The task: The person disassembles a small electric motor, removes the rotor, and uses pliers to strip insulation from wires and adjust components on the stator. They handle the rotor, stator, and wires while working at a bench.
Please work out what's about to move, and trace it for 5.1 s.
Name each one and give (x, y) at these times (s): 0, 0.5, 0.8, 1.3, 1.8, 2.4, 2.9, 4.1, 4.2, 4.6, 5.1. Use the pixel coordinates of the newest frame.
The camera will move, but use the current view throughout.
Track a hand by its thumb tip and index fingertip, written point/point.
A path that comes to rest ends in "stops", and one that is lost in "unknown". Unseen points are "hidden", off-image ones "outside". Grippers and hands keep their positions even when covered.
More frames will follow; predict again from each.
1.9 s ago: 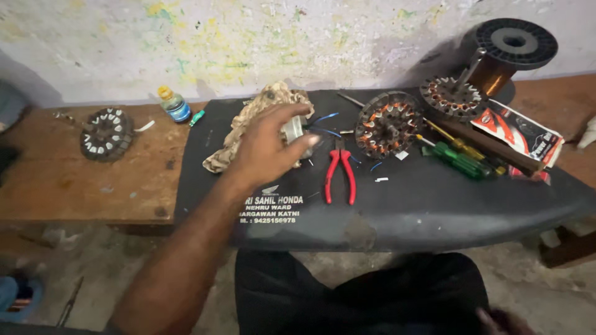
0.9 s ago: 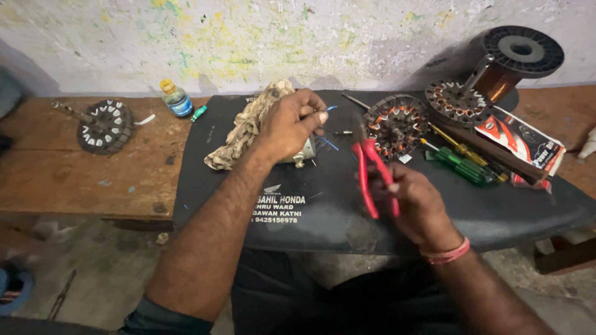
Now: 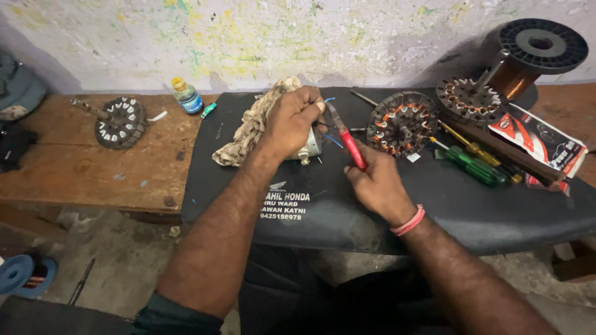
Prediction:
left hand: (323, 104)/(324, 110) (325, 109)/(323, 116) (325, 111)/(323, 116) (324, 118)/(323, 116) (328, 120)/(326, 118) (324, 110)/(322, 116) (326, 118)/(324, 117) (327, 109)/(327, 102) (326, 109)/(327, 103) (329, 112)/(332, 112) (330, 114)/(335, 113)
right hand: (350, 169)/(348, 142) (345, 162)/(344, 154) (340, 158)/(345, 157) (348, 158)/(352, 170) (349, 165)/(357, 172) (337, 161)/(341, 153) (341, 163)/(345, 167) (342, 156)/(344, 142) (347, 157)/(348, 136) (353, 168)/(356, 137) (348, 161)/(359, 150)

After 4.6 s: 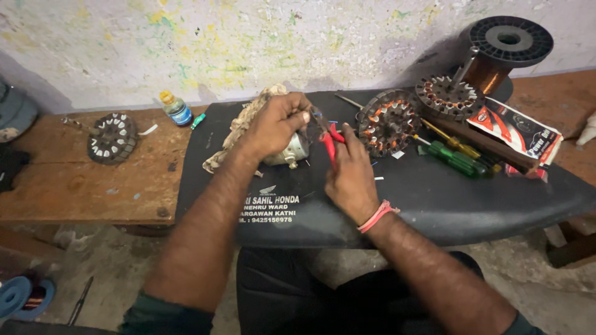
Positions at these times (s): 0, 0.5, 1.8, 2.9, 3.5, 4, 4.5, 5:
red-handled pliers: (332, 140) (334, 142) (332, 145) (335, 150) (334, 140) (335, 141) (339, 151) (338, 154)
right hand: (336, 169)/(336, 139) (330, 163)/(339, 151) (328, 173)/(334, 162) (345, 171)/(327, 165) (337, 170)/(332, 139) (325, 161)/(338, 154) (345, 155)/(329, 162) (342, 166)/(330, 168)

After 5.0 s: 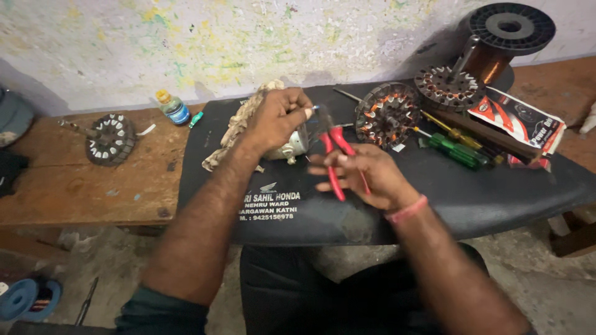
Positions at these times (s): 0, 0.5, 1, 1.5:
red-handled pliers: (337, 148) (349, 166) stops
right hand: (341, 160)/(328, 163) (331, 182)/(337, 160) (423, 267)/(421, 269) (467, 253)/(443, 242)

